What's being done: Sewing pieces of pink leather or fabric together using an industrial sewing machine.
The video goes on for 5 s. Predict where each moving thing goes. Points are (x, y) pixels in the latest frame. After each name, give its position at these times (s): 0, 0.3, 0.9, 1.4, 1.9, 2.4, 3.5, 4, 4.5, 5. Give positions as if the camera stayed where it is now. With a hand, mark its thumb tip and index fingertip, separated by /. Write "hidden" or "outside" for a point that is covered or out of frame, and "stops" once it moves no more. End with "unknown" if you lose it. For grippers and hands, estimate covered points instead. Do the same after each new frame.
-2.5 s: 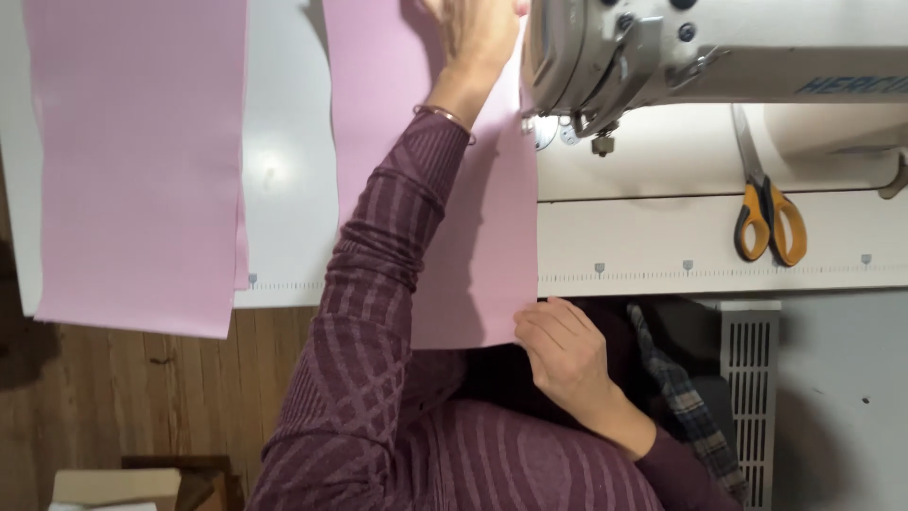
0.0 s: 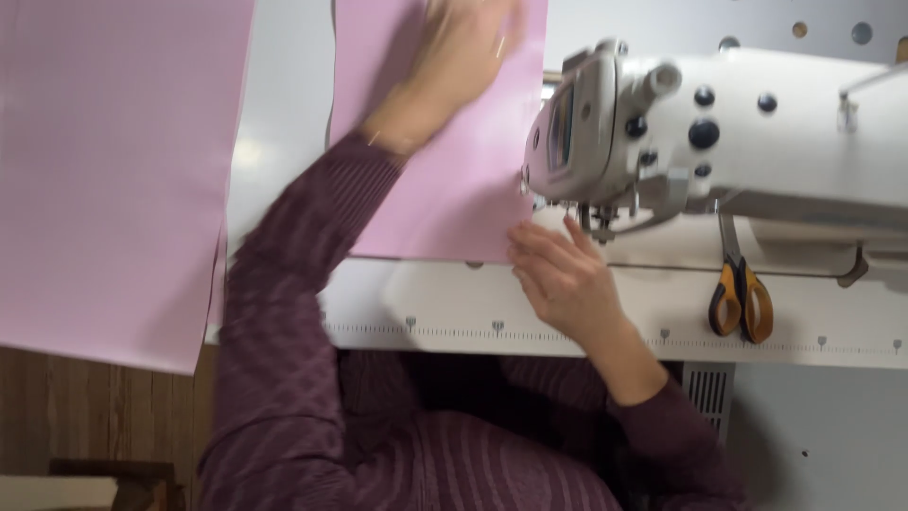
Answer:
pink leather panels stitched together: (443, 142) (416, 111) (388, 97) (413, 88) (408, 77) (465, 77) (417, 73) (416, 42) outside outside
left hand: (505, 69)/(502, 68) (482, 229)/(499, 230) (489, 254)/(508, 246) (481, 238)/(507, 240) (470, 223)/(503, 216) (562, 248)/(572, 223) (469, 218)/(476, 200) (408, 50)/(423, 47) (477, 175)/(496, 157) (469, 164)/(498, 157)
right hand: (524, 265)/(512, 254) (551, 246)/(519, 231) (482, 92)/(512, 64) (496, 105)/(504, 79) (516, 112)/(524, 90) (432, 165)/(427, 143) (474, 140)/(470, 122) (528, 110)/(518, 96) (558, 94)/(548, 77) (571, 61)/(563, 42)

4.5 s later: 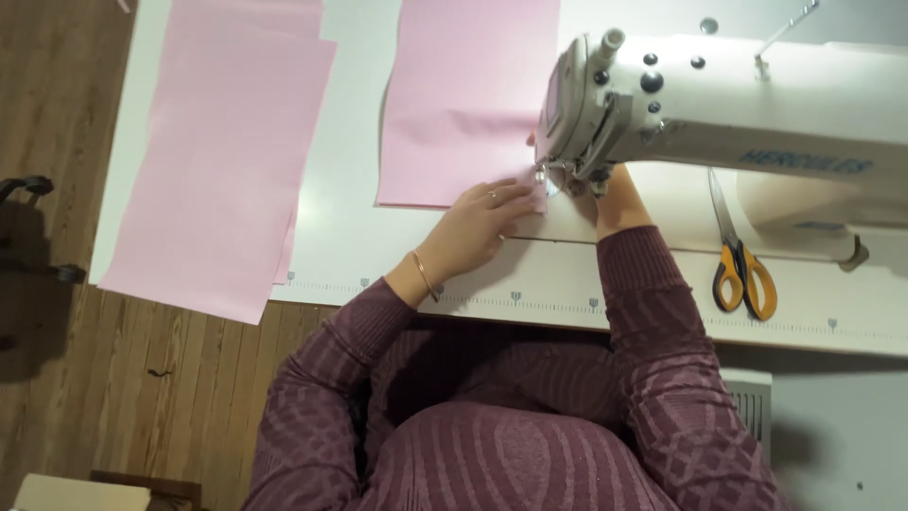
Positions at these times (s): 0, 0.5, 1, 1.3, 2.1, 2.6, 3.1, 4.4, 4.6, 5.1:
pink leather panels stitched together: (468, 88) (468, 92) (477, 70) (483, 67) (477, 81) (469, 89) (459, 89) (423, 142) (427, 242) (440, 243)
orange-handled scissors: (735, 250) (735, 250) (735, 250) (735, 250) (735, 250) (728, 269) (719, 299) (663, 346) (695, 335) (725, 329)
left hand: (514, 218)/(529, 204) (505, 213)/(528, 207) (515, 192)/(540, 186) (518, 191)/(534, 191) (509, 199)/(538, 199) (513, 194)/(521, 172) (511, 182)/(513, 166) (462, 240)/(455, 235) (456, 305)/(443, 279) (394, 244)/(345, 199)
right hand: (576, 157)/(566, 147) (583, 135)/(576, 122) (638, 148)/(629, 135) (849, 254)/(877, 242) (788, 297)/(789, 281) (727, 307)/(757, 273) (735, 344)/(745, 312) (687, 379)/(691, 339) (713, 353)/(724, 333) (659, 302)/(655, 288)

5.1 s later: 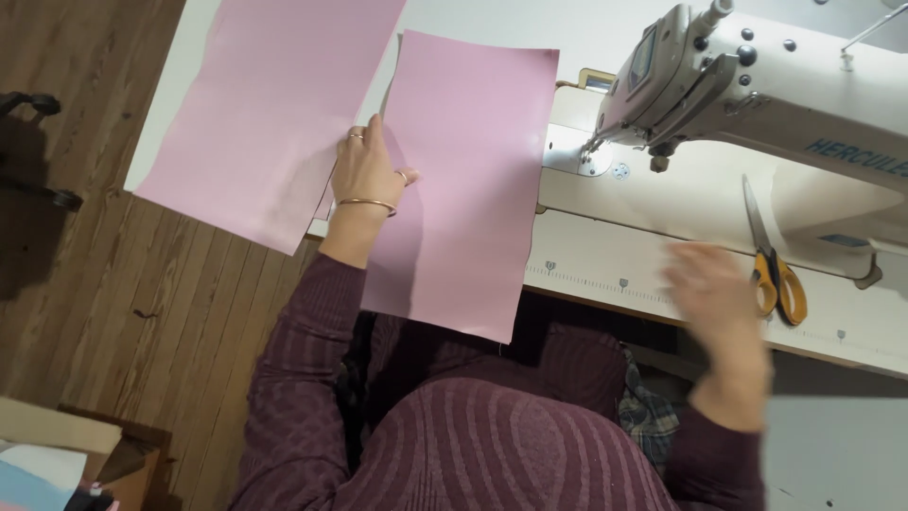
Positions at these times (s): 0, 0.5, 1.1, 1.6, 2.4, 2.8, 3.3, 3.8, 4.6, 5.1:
pink leather panels stitched together: (461, 185) (458, 183) (457, 182) (466, 216) (459, 312) (533, 330) (541, 331) (551, 322) (542, 319) (543, 318)
left hand: (415, 177)/(373, 121) (415, 129)/(386, 97) (411, 118)/(394, 122) (452, 123)/(456, 108) (534, 200)/(535, 171) (544, 212)/(552, 176) (560, 230)/(561, 187) (559, 231)/(570, 188) (551, 225)/(574, 193) (553, 223)/(575, 193)
right hand: (668, 274)/(666, 261) (489, 276)/(482, 239) (493, 268)/(489, 233) (497, 291)/(487, 256) (433, 282)/(404, 257) (629, 315)/(625, 301) (694, 282)/(699, 260) (680, 240)/(673, 227) (679, 237)/(678, 227) (684, 234)/(681, 226)

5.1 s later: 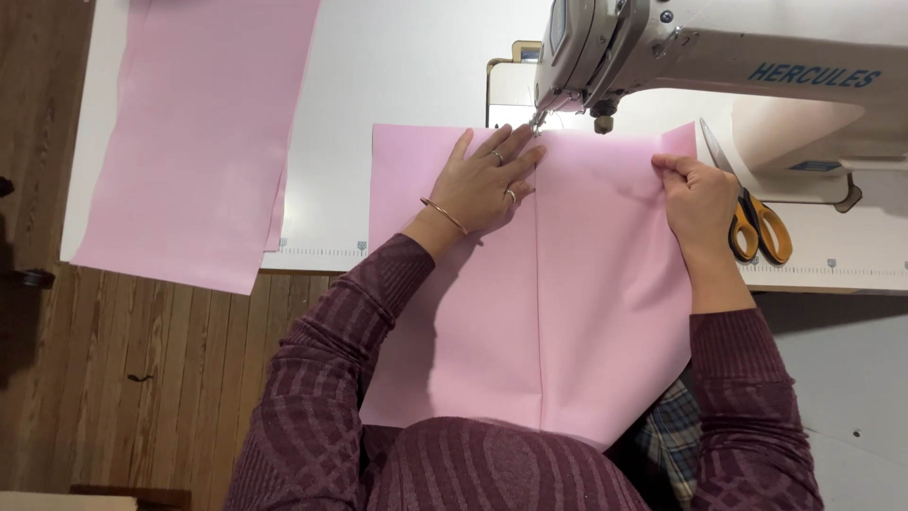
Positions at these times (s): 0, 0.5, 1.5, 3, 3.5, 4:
pink leather panels stitched together: (538, 284) (544, 280) (542, 278) (544, 279) (545, 274) (550, 268)
right hand: (664, 165)/(659, 157) (663, 164)/(661, 158) (671, 161)/(662, 154) (553, 127)/(565, 131) unknown

